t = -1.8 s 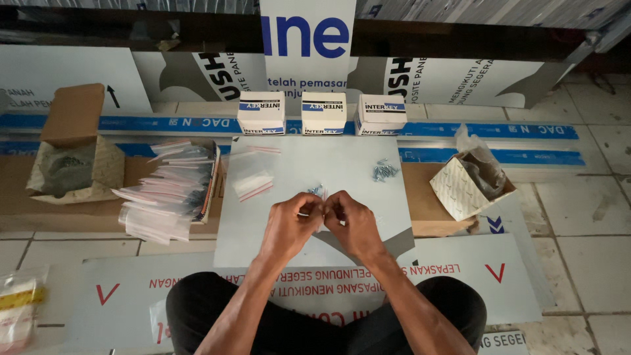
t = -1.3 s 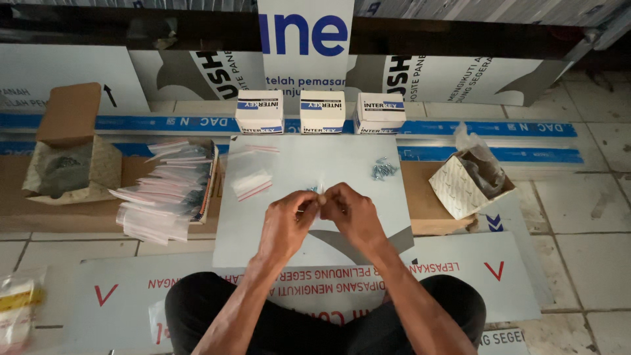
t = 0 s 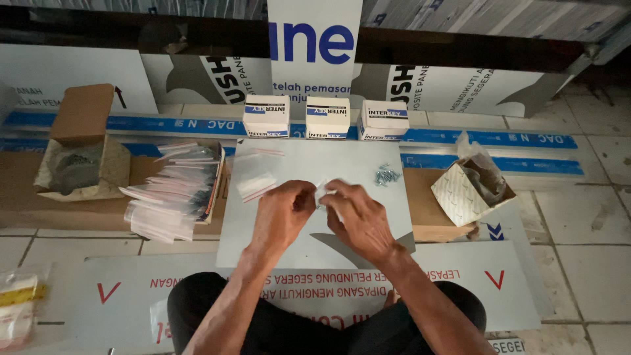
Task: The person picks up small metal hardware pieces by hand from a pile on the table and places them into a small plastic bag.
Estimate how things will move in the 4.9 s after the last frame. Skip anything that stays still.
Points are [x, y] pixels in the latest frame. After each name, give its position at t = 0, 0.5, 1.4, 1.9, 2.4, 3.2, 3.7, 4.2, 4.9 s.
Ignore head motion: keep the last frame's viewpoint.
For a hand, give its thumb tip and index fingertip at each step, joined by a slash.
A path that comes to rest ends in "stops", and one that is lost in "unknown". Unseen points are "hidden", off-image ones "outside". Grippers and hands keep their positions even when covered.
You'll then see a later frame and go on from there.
small clear zip bag: [321, 194] [302, 223] [308, 242] [309, 245] [302, 253] [301, 244] [282, 210] [287, 212] [280, 207]
left hand: [314, 195]/[317, 192] [310, 220]/[312, 207] [308, 253]/[319, 207] [327, 256]/[321, 222] [325, 280]/[310, 214] [312, 253]/[309, 233] [300, 218]/[287, 189] [302, 221]/[290, 195] [298, 216]/[282, 190]
right hand: [333, 204]/[323, 199] [313, 235]/[310, 237] [327, 235]/[312, 233] [328, 241]/[311, 232] [311, 256]/[302, 239] [319, 239]/[311, 235] [332, 191]/[323, 186] [335, 190]/[335, 191] [333, 191]/[328, 190]

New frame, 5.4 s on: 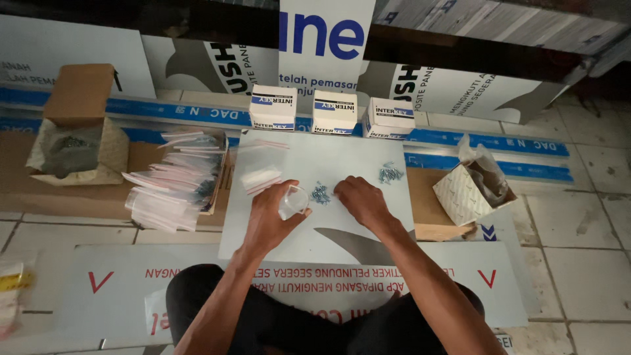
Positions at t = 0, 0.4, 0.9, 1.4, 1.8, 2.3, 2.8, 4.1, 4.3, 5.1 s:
right hand: [340, 193]/[339, 193] [319, 190]/[315, 187] [344, 191]/[337, 188] [331, 180]/[329, 176] [330, 168]/[322, 163] [330, 184]/[329, 183] [309, 189]/[307, 184] [304, 186]/[301, 179] [327, 175]/[323, 170] [336, 189]/[336, 189]

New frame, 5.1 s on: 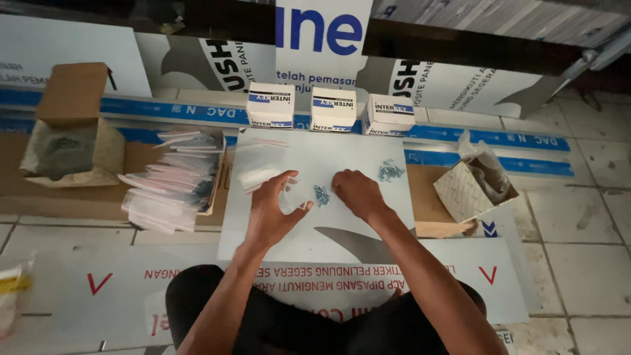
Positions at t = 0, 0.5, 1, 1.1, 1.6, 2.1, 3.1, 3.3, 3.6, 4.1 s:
right hand: [335, 187]/[336, 187] [327, 178]/[327, 176] [346, 179]/[339, 176] [346, 189]/[336, 186] [338, 186]/[338, 181] [334, 178]/[333, 177] [307, 200]/[307, 190] [342, 174]/[334, 169] [330, 189]/[321, 185] [329, 177]/[330, 173]

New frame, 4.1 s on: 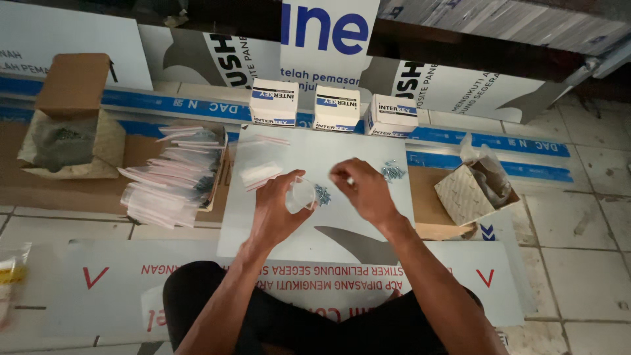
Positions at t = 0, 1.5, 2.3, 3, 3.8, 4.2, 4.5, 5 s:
right hand: [331, 177]/[332, 172] [322, 179]/[320, 175] [328, 183]/[328, 180] [337, 196]/[332, 192] [334, 181]/[331, 177] [327, 197]/[327, 195] [335, 192]/[337, 191] [314, 181]/[312, 181]

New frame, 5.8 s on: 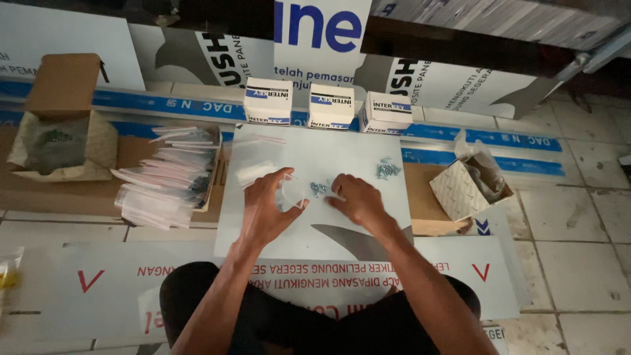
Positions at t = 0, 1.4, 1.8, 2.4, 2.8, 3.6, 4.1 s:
right hand: [330, 199]/[333, 192] [338, 182]/[337, 180] [310, 183]/[305, 177] [334, 190]/[326, 184] [335, 185]/[337, 183] [329, 190]/[323, 186] [337, 190]/[335, 188]

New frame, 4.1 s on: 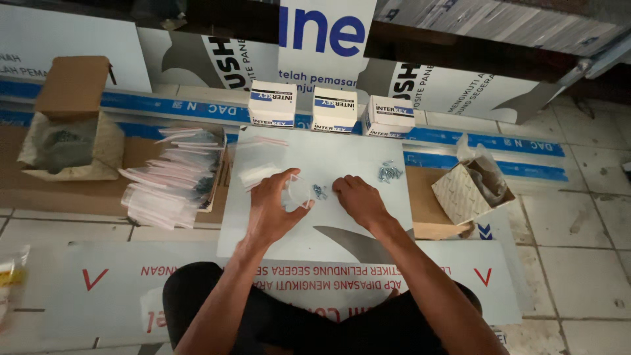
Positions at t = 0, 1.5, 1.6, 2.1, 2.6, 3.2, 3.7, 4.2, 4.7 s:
right hand: [340, 192]/[338, 190] [340, 190]/[342, 189] [337, 184]/[338, 181] [328, 164]/[322, 162] [330, 187]/[328, 187] [315, 184]/[313, 176] [332, 197]/[330, 193] [319, 180]/[320, 173] [339, 191]/[330, 186]

